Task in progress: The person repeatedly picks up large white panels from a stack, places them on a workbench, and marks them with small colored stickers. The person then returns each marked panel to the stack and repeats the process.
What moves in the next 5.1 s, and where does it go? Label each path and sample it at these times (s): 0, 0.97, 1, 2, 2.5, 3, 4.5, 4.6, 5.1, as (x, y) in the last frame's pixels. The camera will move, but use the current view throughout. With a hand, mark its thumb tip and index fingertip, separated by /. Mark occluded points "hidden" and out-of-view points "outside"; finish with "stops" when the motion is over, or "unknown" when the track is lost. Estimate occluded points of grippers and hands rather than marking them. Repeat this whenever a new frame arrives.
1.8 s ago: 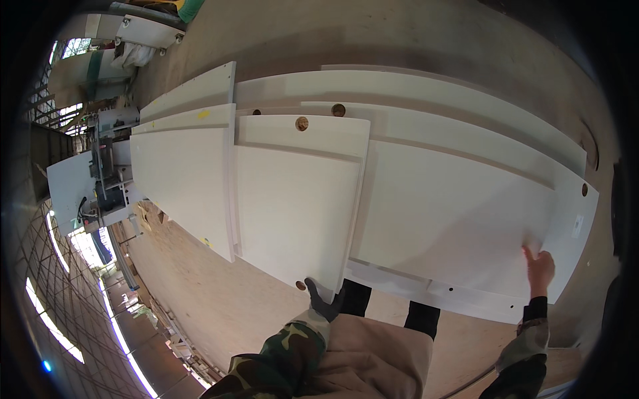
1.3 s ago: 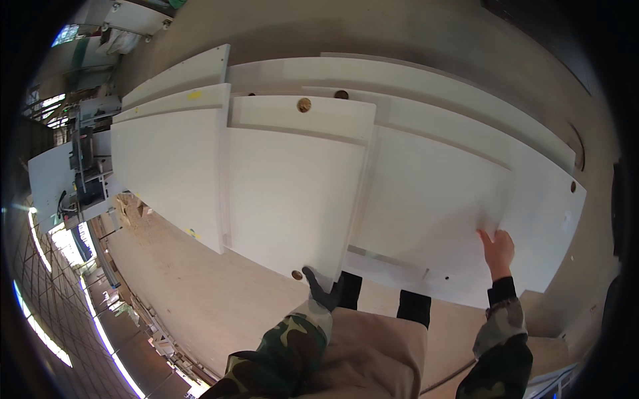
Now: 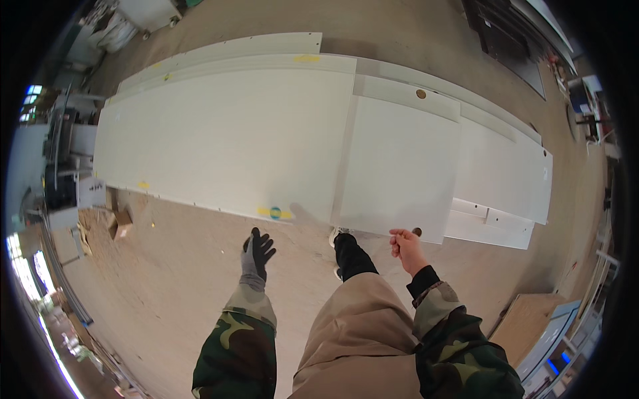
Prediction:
crumpled yellow tape: (307, 59) (307, 59) (307, 59) (301, 96) (295, 97) (287, 102) (304, 98) (302, 97) (289, 97)
left hand: (252, 235)/(257, 234) (138, 149)/(122, 144) (138, 149)/(121, 143) (137, 152)/(118, 144) stops
right hand: (395, 234)/(390, 234) (248, 97)/(251, 99) (248, 96)/(252, 98) (252, 101)/(254, 99) (262, 82)/(263, 84) (255, 98)/(261, 97) (267, 86)/(267, 86) (262, 91)/(264, 89) (250, 93)/(256, 93)

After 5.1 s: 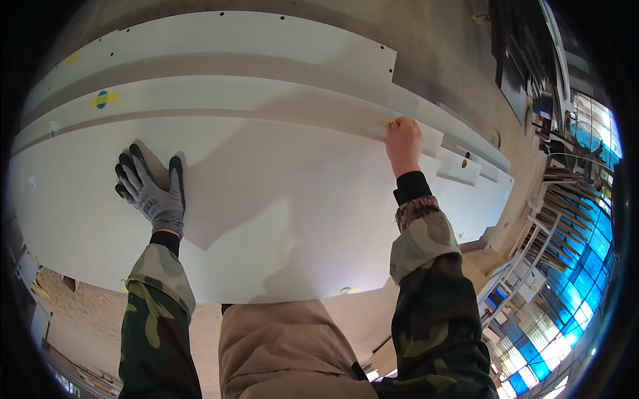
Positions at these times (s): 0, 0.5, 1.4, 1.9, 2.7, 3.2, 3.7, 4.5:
white plastic cap: (401, 130) (401, 130) (401, 130) (401, 130) (403, 130) (265, 282) hidden hidden
crumpled yellow tape: (392, 124) (390, 130) (407, 134) (416, 189) (328, 254) (277, 286) hidden hidden
left hand: (174, 164)/(132, 152) (176, 166)/(133, 154) (174, 162)/(132, 150) (176, 164)/(135, 152) (189, 197)/(156, 175) (252, 271)/(248, 248) (207, 302)/(215, 307) (189, 319)/(197, 313)
right hand: (393, 125)/(395, 125) (391, 129)/(391, 130) (412, 132)/(409, 131) (420, 179)/(418, 176) (402, 134)/(412, 135) (267, 291)/(273, 280) (332, 288)/(334, 284) (301, 291)/(300, 290)

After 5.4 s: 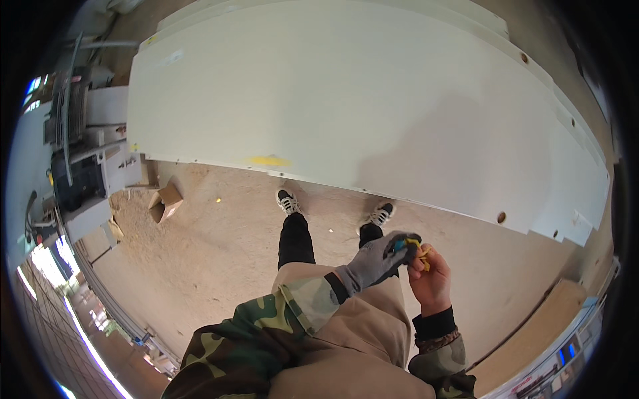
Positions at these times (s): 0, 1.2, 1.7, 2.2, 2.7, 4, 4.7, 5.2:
white plastic cap: (269, 161) hidden hidden (275, 155) (171, 182) (210, 77) (186, 92) (149, 113)
blue plastic cap: (399, 245) (253, 254) (258, 253) (257, 243) (283, 206) (263, 139) (244, 152) (209, 172)
blue plastic cap: outside outside outside outside outside outside outside (293, 18)
crumpled yellow tape: (423, 257) (295, 155) (306, 165) (316, 152) (228, 201) hidden outside (291, 11)
left hand: (406, 255)/(408, 239) (229, 249)/(234, 246) (230, 248)/(236, 241) (229, 233)/(237, 229) (223, 198)/(238, 180) (247, 107)/(241, 93) (220, 124)/(227, 112) (185, 139)/(193, 129)
right hand: (430, 250)/(426, 252) (293, 160)/(298, 160) (311, 157)/(309, 155) (311, 160)/(312, 164) (232, 183)/(230, 187) outside outside (279, 17)/(298, 15)

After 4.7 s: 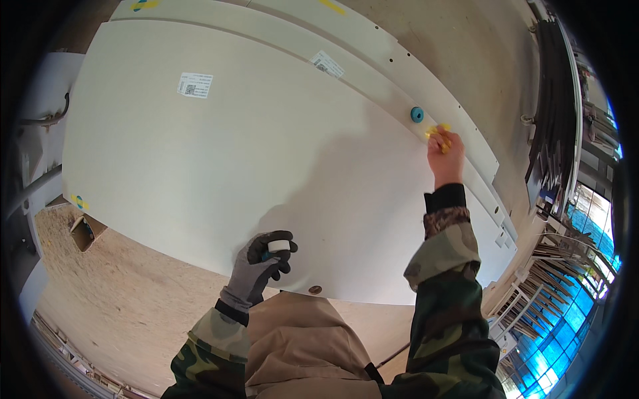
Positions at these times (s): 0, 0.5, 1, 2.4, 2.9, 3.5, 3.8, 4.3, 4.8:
large white panel with barcode label: hidden hidden hidden hidden hidden hidden hidden (62, 322) (97, 343)
white plastic cap: (279, 245) (235, 280) (225, 286) hidden hidden hidden hidden hidden hidden
blue plastic cap: (266, 256) (224, 290) hidden hidden hidden hidden hidden hidden hidden
blue plastic cap: (416, 115) (379, 106) (244, 302) (74, 309) hidden hidden hidden hidden hidden
crumpled yellow tape: (440, 138) (390, 107) (251, 311) hidden hidden hidden hidden hidden hidden
left hand: (280, 260)/(285, 237) (242, 287)/(245, 265) (222, 300)/(233, 277) (69, 316)/(68, 305) unknown
right hand: (445, 127)/(442, 125) (376, 106)/(389, 112) (240, 321)/(243, 305) unknown

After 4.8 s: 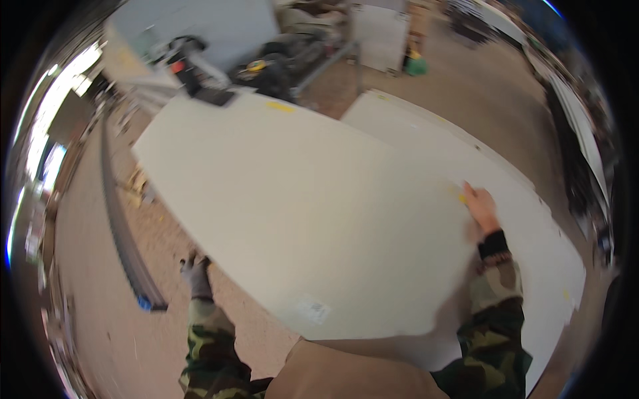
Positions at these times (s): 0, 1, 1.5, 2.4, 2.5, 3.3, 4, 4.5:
large white panel with barcode label: (305, 219) (365, 240) (429, 251) (479, 207) (478, 206) (451, 219) (406, 194) (406, 194)
left hand: (202, 260)/(182, 256) (320, 317)/(336, 301) (437, 337)/(442, 319) (483, 201)/(483, 205) (482, 200)/(483, 205) (473, 218)/(477, 227) (385, 141)/(374, 137) (354, 125)/(342, 117)
right hand: (466, 185)/(472, 202) (539, 245)/(540, 257) (568, 262)/(567, 273) (569, 202)/(571, 213) (568, 198)/(570, 209) (533, 197)/(535, 205) (463, 136)/(462, 137) (394, 108)/(393, 109)

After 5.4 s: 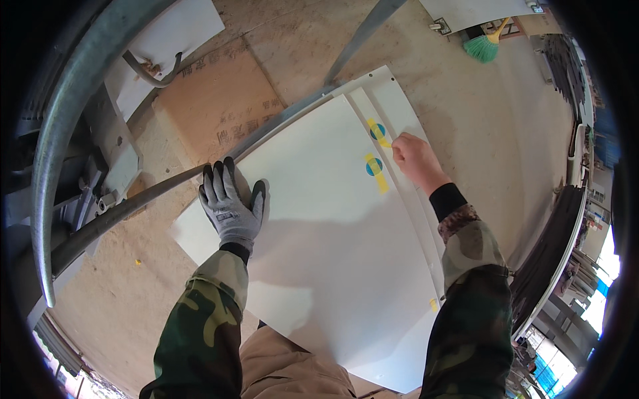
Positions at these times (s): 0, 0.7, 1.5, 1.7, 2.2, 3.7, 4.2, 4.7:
large white panel with barcode label: (319, 259) (319, 259) (319, 259) (319, 259) (365, 279) (378, 284) stops
blue plastic cap: (376, 131) (376, 131) (337, 268) hidden hidden hidden hidden hidden
yellow tape strip: (380, 137) (400, 149) hidden hidden hidden hidden hidden hidden
left hand: (260, 190)/(226, 160) (256, 188)/(226, 161) (316, 277)/(328, 253) (331, 321)/(334, 307) (399, 229)/(409, 215) (374, 231)/(380, 215) (285, 193)/(287, 178) (285, 186)/(288, 172)
right hand: (395, 152)/(396, 148) (402, 162)/(402, 156) (323, 289)/(329, 274) (372, 352)/(377, 341) (345, 334)/(332, 337) (407, 292)/(408, 291) (422, 247)/(422, 247) (422, 246)/(420, 246)

